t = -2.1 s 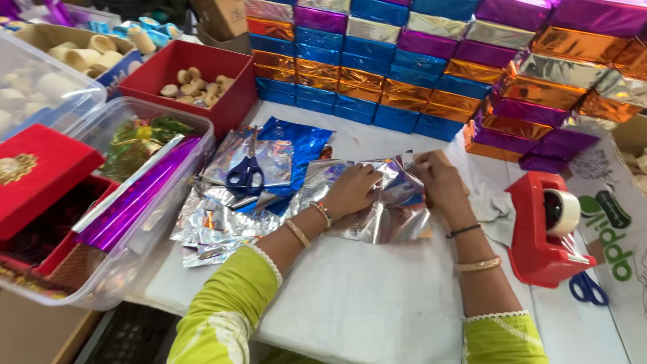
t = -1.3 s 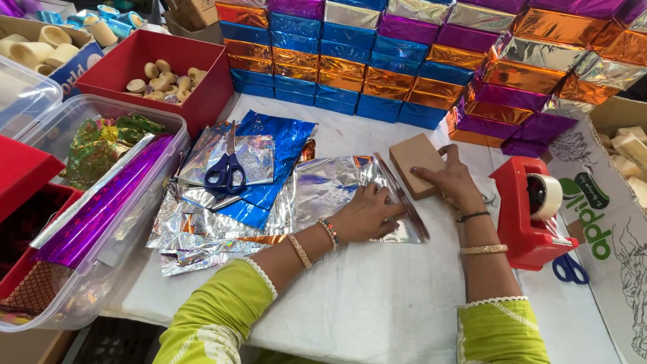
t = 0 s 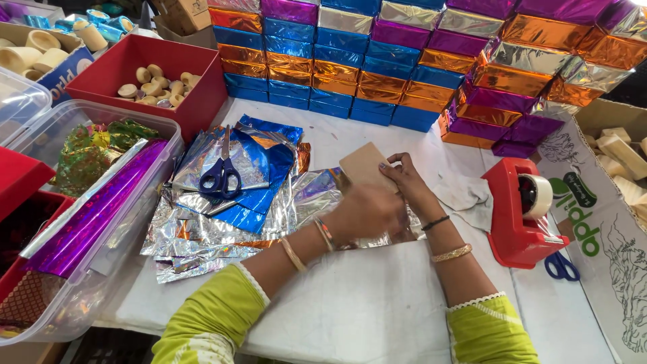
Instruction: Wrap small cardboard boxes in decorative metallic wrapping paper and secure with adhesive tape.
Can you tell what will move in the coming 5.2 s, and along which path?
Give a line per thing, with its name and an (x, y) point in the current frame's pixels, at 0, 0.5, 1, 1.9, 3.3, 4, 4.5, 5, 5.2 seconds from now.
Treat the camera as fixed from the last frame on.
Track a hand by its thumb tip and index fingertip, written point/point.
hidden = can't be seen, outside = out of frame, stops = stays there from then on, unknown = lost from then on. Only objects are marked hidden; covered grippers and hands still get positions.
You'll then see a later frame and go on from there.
small brown cardboard box: (368, 168) (386, 172) (385, 177) (383, 176) (380, 171) (383, 170) (379, 165) stops
orange and silver foil wrapping sheet: (349, 210) (366, 213) (374, 209) (371, 195) (376, 199) (378, 194) (372, 177) (376, 170) (376, 169)
left hand: (398, 222)/(394, 216) (341, 185)/(342, 162) (329, 167)/(330, 154) (340, 181)/(348, 163) (346, 187)/(350, 162) (344, 178)/(359, 165) (353, 170)/(351, 165) (352, 160)/(345, 166) (351, 160)/(347, 165)
right hand: (383, 166)/(389, 163) (401, 159)/(401, 155) (398, 164)/(397, 161) (397, 164)/(396, 161) (393, 202)/(393, 159) (391, 193)/(393, 163) (377, 219)/(388, 198) (392, 176)/(399, 168) (395, 173)/(405, 171)

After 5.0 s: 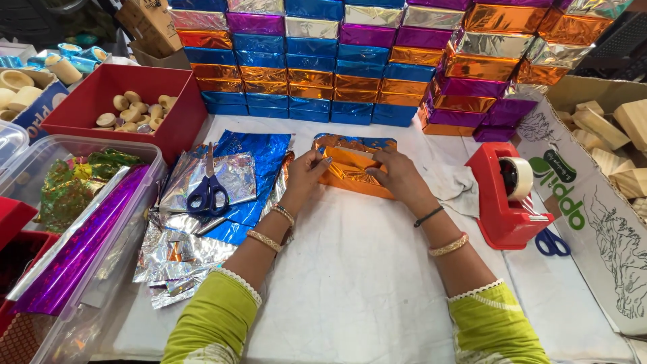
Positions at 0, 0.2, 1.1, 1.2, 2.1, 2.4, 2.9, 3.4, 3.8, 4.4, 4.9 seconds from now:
left hand: (329, 161)/(323, 167) (328, 160)/(324, 166) (324, 164)/(321, 167) (324, 165)/(321, 168) (334, 167)/(326, 167) (329, 165)/(324, 160) (329, 162)/(327, 156) (327, 163)/(333, 160) (317, 156)/(323, 150) (363, 192)/(361, 183) (365, 193)/(365, 187)
right hand: (368, 172)/(374, 163) (372, 168)/(381, 165) (374, 164)/(381, 164) (373, 166)/(380, 165) (378, 187)/(379, 158) (378, 179)/(380, 164) (373, 170)/(373, 160) (371, 175)/(375, 167) (376, 174)/(378, 163) (377, 172)/(377, 160) (370, 151)/(369, 139)

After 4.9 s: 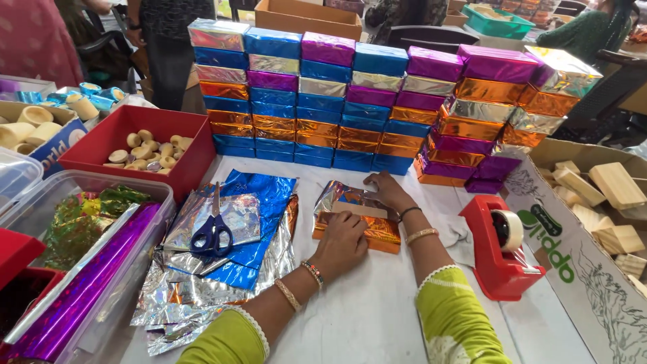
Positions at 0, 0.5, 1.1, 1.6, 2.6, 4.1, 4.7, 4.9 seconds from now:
left hand: (363, 237)/(363, 231) (363, 234)/(364, 227) (359, 234)/(363, 226) (336, 213)/(350, 199) (316, 205)/(322, 201) (352, 228)/(359, 216) stops
right hand: (367, 195)/(366, 183) (372, 200)/(371, 198) (370, 231)/(373, 223) (371, 230)/(371, 220) (370, 230)/(371, 222) (383, 239)/(373, 215) (475, 218)/(480, 215) (536, 238)/(545, 238)

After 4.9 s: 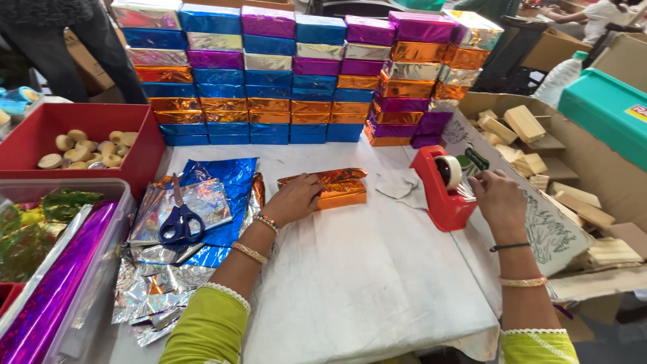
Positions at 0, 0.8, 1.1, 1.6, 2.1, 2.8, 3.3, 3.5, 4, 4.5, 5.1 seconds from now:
piece of clear adhesive tape: hidden (466, 187) (464, 186) (468, 192) (470, 199) (387, 193) (333, 177) (333, 177) hidden hidden hidden
left hand: (316, 198)/(321, 187) (315, 198)/(319, 187) (315, 198)/(320, 186) (314, 198)/(319, 186) (316, 198)/(321, 186) (319, 198)/(323, 186) (319, 200)/(322, 193) (319, 200)/(322, 193) (320, 201)/(322, 193) (308, 189)/(314, 178) (307, 199)/(302, 188)
right hand: (471, 176)/(478, 176) (471, 189)/(469, 191) (470, 189)/(471, 188) (476, 194)/(496, 180) (475, 207)/(493, 201) (390, 196)/(399, 185) (334, 181)/(338, 171) (334, 181)/(338, 171) (349, 172)/(352, 167) (345, 182)/(337, 174) (348, 178)/(342, 170)

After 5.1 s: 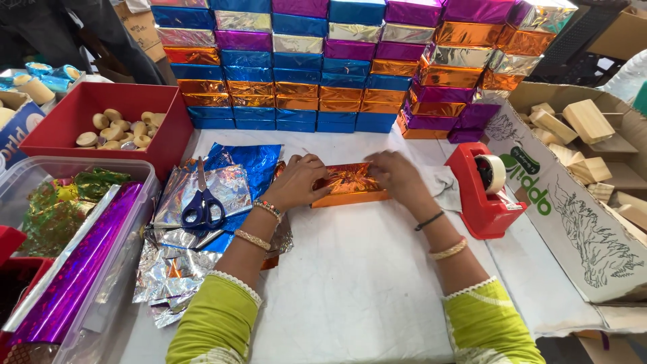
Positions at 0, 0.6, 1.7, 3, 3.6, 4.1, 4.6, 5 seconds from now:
piece of clear adhesive tape: hidden hidden (514, 191) (514, 207) (469, 220) (340, 167) (336, 168) (342, 168)
right hand: (373, 172)/(368, 163) (523, 202)/(528, 200) (525, 197)/(524, 194) (524, 212)/(543, 213) (470, 220)/(486, 214) (339, 171)/(347, 161) (337, 175)/(344, 163) (342, 173)/(350, 163)

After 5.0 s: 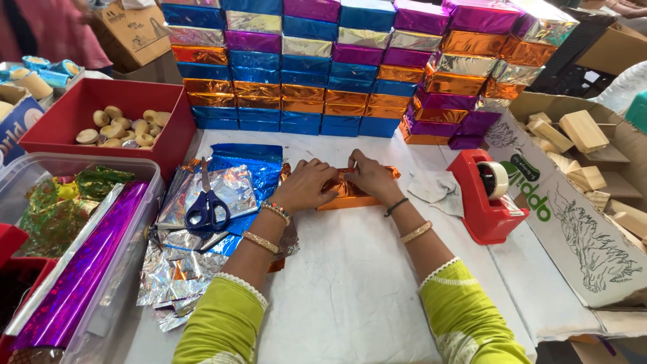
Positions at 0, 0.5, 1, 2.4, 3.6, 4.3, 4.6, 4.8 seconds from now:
small brown cardboard box: (349, 189) (355, 186) (360, 182) (356, 144) (346, 174) stops
orange and silver foil wrapping sheet: (349, 189) (355, 186) (360, 182) (359, 139) (347, 169) stops
left hand: (336, 195)/(334, 180) (337, 197)/(335, 181) (347, 204)/(339, 158) (359, 182)/(324, 133) (343, 155)/(336, 148) (345, 156)/(338, 151) stops
right hand: (344, 176)/(353, 166) (357, 164)/(364, 157) (382, 153)/(388, 164) (369, 144)/(378, 123) (360, 181)/(351, 142) (358, 174)/(352, 146) (361, 162)/(354, 145) (360, 154)/(354, 149)

